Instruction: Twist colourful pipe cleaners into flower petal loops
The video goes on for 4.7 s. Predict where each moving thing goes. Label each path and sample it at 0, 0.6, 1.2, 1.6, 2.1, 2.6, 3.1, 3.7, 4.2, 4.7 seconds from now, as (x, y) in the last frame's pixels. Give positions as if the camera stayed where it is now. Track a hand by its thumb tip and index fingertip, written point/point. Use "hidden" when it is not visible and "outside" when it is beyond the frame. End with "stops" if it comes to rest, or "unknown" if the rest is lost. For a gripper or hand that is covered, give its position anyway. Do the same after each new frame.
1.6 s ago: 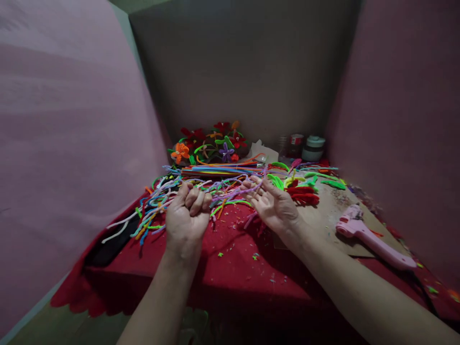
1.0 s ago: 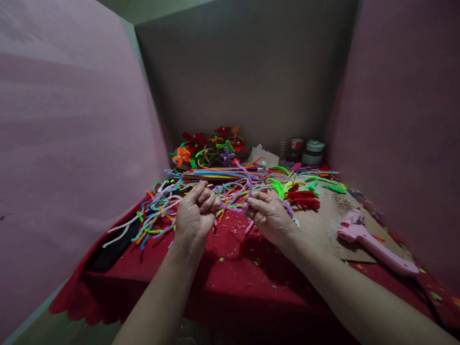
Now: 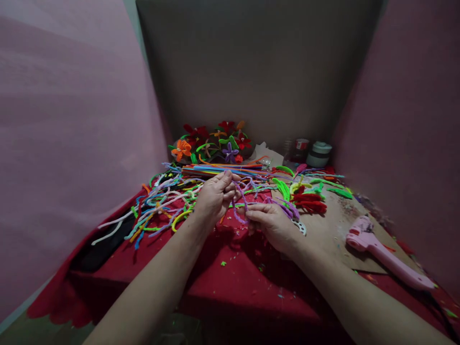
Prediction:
purple pipe cleaner: (242, 198) (239, 197) (248, 196) (244, 197) (249, 200) (249, 199) (251, 196) (250, 197) (253, 195) (259, 203)
left hand: (233, 171)/(239, 179) (227, 166)/(232, 173) (261, 200)/(253, 204) (251, 192)/(242, 201) (257, 198)/(246, 204) (257, 198)/(244, 205) (257, 199)/(246, 206) (256, 198)/(247, 206) (253, 203)/(254, 205) (252, 208)/(250, 211)
right hand: (245, 214)/(241, 215) (245, 213)/(245, 206) (245, 212)/(249, 216) (246, 211)/(246, 217) (250, 211)/(248, 209) (252, 209)/(253, 209) (252, 208)/(252, 210) (253, 208)/(252, 208) (255, 205)/(255, 206) (253, 214)/(256, 221)

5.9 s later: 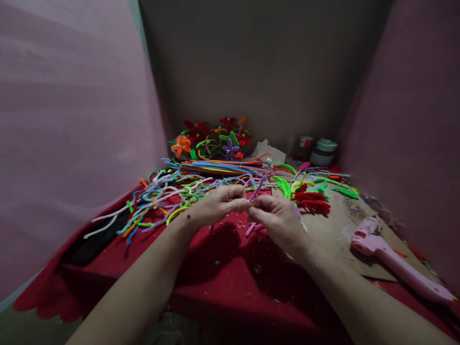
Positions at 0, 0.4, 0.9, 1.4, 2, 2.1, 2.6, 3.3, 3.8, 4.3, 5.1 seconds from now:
purple pipe cleaner: (254, 195) (252, 194) (246, 196) (247, 204) (254, 197) (254, 198) (252, 196) (253, 200) (255, 198) stops
left hand: (250, 203)/(244, 210) (249, 199)/(244, 205) (247, 199)/(240, 208) (249, 201)/(243, 210) (252, 206)/(246, 214) (253, 210)/(246, 214) (256, 201)/(246, 204) (255, 210)/(250, 216) (259, 204)/(253, 213) (262, 211)/(252, 205) (257, 210)/(255, 204)
right hand: (249, 209)/(250, 218) (249, 203)/(247, 211) (256, 198)/(247, 191) (246, 209)/(246, 216) (257, 196)/(260, 197) (257, 195)/(260, 196) (254, 199)/(258, 206) (255, 203)/(256, 208) (255, 201)/(258, 207) (254, 197)/(258, 201) (259, 194)/(260, 199)

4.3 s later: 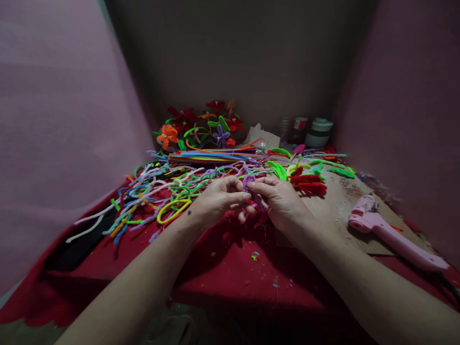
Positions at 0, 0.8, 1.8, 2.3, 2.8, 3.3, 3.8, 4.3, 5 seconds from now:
purple pipe cleaner: (249, 186) (251, 184) (244, 180) (246, 177) (247, 181) (251, 180) (248, 193) (245, 196) (244, 198)
left hand: (255, 198)/(245, 193) (250, 197)/(248, 192) (242, 184)/(238, 188) (244, 187)/(241, 189) (251, 190)/(247, 188) (252, 190)/(252, 192) (247, 199)/(245, 200) (245, 201)/(243, 203) (236, 203)/(238, 206)

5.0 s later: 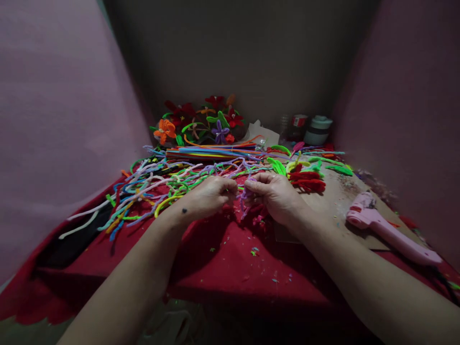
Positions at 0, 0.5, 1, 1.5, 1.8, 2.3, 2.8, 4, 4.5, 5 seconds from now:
purple pipe cleaner: (244, 194) (249, 189) (245, 182) (243, 192) (243, 189) (245, 194) (244, 190) (242, 191) (239, 186) (240, 186)
left hand: (236, 198)/(237, 202) (248, 196)/(242, 201) (242, 181)/(243, 176) (242, 188)/(239, 192) (242, 181)/(241, 184) (243, 188)/(241, 187) (242, 181)/(235, 190) (243, 184)/(234, 191) (240, 193)/(237, 195) (240, 194)/(239, 193)
right hand: (245, 181)/(251, 187) (249, 177)/(252, 186) (242, 181)/(245, 192) (237, 195)/(241, 204) (237, 191)/(242, 205) (244, 194)/(236, 202) (240, 191)/(242, 203) (239, 195)/(245, 202) stops

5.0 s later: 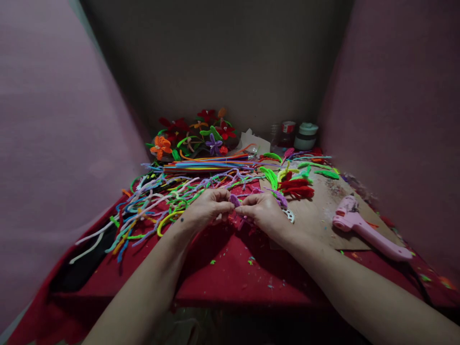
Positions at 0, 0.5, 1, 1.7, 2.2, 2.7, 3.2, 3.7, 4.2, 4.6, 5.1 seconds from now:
left hand: (235, 208)/(234, 207) (237, 207)/(236, 206) (238, 196)/(234, 203) (243, 208)/(239, 212) (232, 206)/(231, 206) (237, 199)/(234, 197) (231, 199)/(233, 189) (236, 200)/(233, 205) (237, 195)/(231, 203) (238, 202)/(238, 205) (242, 203)/(241, 208)
right hand: (236, 209)/(241, 213) (234, 211)/(242, 218) (235, 202)/(240, 211) (242, 191)/(244, 193) (241, 194)/(241, 198) (247, 188)/(249, 194) (242, 203)/(246, 204) (241, 198)/(246, 203) (242, 190)/(244, 195) (240, 192)/(244, 200) (240, 195)/(244, 202)

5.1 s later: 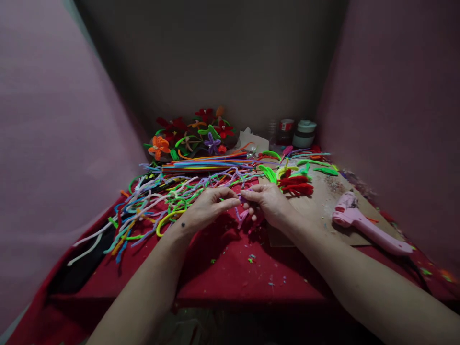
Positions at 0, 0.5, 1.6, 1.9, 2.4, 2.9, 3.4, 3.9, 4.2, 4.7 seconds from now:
purple pipe cleaner: (239, 201) (238, 198) (241, 199) (241, 193) (242, 190) (241, 191) (240, 186) (243, 190) stops
left hand: (241, 201)/(240, 206) (239, 202)/(233, 208) (240, 202)/(236, 208) (240, 198)/(235, 204) (240, 195)/(239, 203) (240, 197)/(237, 205) (237, 192)/(236, 199) (239, 198)/(238, 203) stops
right hand: (239, 193)/(243, 200) (241, 188)/(247, 200) (245, 187)/(243, 188) (245, 185)/(240, 186) (240, 193)/(242, 191) (240, 197)/(241, 194) (241, 193)/(245, 193) (242, 196)/(244, 199) (244, 200)/(242, 202) (243, 191)/(240, 197)

